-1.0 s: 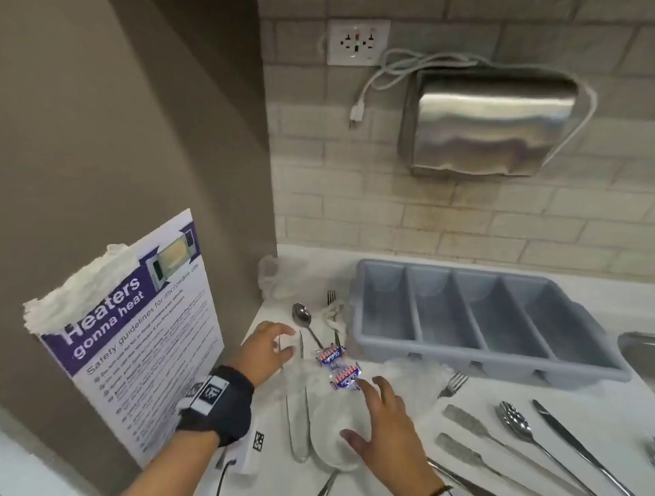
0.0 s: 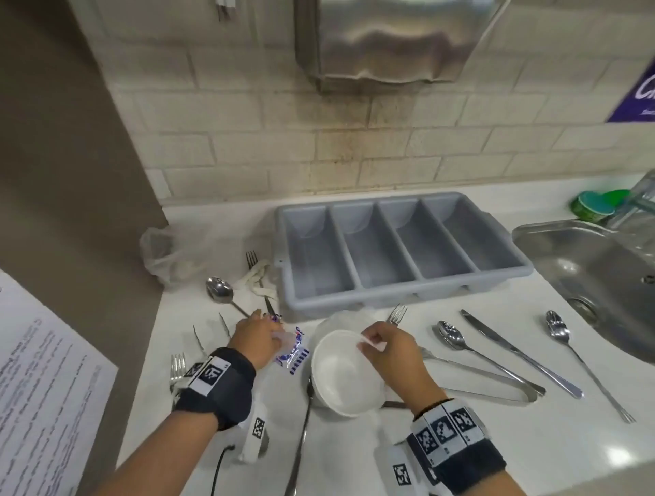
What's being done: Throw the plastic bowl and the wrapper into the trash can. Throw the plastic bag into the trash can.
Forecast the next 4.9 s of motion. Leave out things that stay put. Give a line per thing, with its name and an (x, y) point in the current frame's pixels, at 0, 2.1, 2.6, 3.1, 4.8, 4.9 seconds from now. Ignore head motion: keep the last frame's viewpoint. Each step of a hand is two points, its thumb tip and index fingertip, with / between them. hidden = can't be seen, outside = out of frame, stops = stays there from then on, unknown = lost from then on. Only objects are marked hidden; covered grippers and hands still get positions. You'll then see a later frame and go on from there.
white plastic bowl: (348, 372) outside outside hidden hidden hidden
thin clear plastic bag: (344, 321) hidden outside hidden hidden hidden
crumpled translucent plastic bag: (171, 256) (171, 256) (171, 256) (171, 256) (356, 276) (449, 314)
white paper scrap: (258, 278) (258, 278) (258, 278) (258, 278) hidden (524, 344)

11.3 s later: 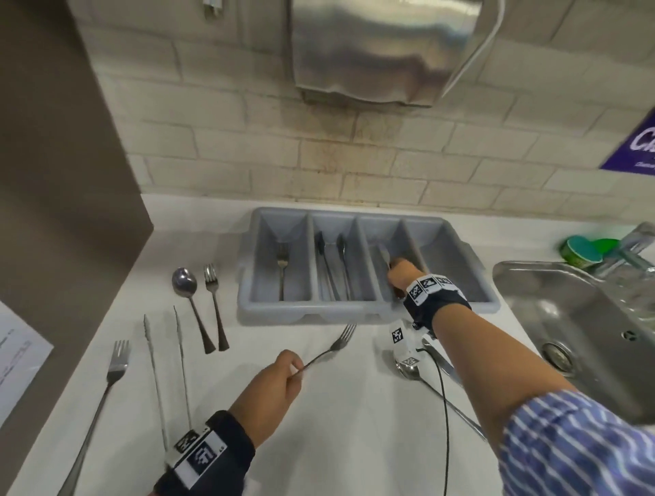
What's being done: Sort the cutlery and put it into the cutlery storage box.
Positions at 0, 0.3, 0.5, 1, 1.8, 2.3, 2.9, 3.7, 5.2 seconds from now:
metal fork: (324, 353) (314, 283) (294, 246) (289, 255) (283, 267) stops
table knife: (387, 261) (380, 280) (383, 269) stops
table knife: (442, 362) (442, 362) (442, 362) (442, 362) (466, 393) (435, 384) (459, 280) (433, 263) (386, 271)
oval metal spoon: (438, 394) (438, 394) (438, 394) (450, 380) (596, 380) (556, 365) (587, 350) (549, 332) (427, 262)
left hand: (299, 371)/(301, 369) (293, 315)/(306, 295) (291, 269)/(293, 256) (309, 268)/(313, 249) (502, 410)/(490, 406) (425, 395)/(415, 387) (477, 286)/(468, 275) (450, 281)/(444, 270) (421, 308)/(422, 299)
right hand: (390, 275)/(387, 272) (387, 285)/(377, 275) (409, 307)/(390, 283) (445, 422)/(444, 414) (567, 402)/(568, 403) (542, 390)/(543, 389) (568, 378)/(580, 382) (548, 360)/(558, 362) (515, 401)/(529, 394)

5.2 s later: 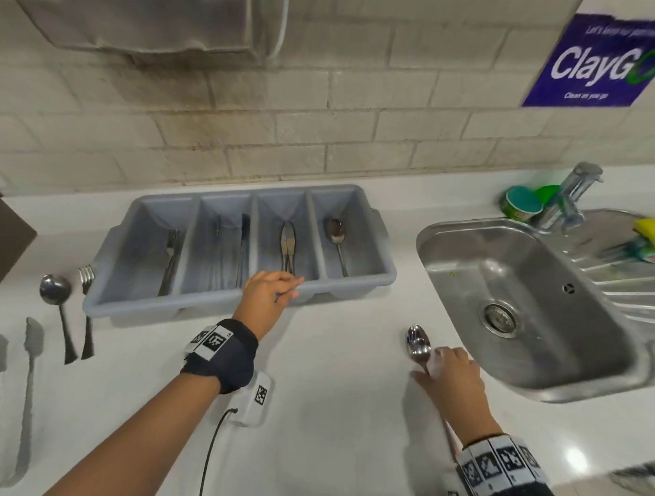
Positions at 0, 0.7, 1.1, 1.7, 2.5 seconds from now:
metal tongs: (15, 394) (15, 394) (15, 394) (15, 394) outside
oval metal spoon: (427, 368) (340, 230) (309, 235) hidden hidden
round metal soup spoon: (61, 313) (61, 313) (61, 313) (61, 313) (30, 340)
left hand: (296, 289)/(302, 278) (250, 294)/(261, 288) (101, 352)/(118, 335) outside outside
right hand: (410, 376)/(429, 366) (353, 243)/(352, 232) (327, 252)/(327, 244) (24, 319)/(21, 303) (27, 373)/(41, 366)

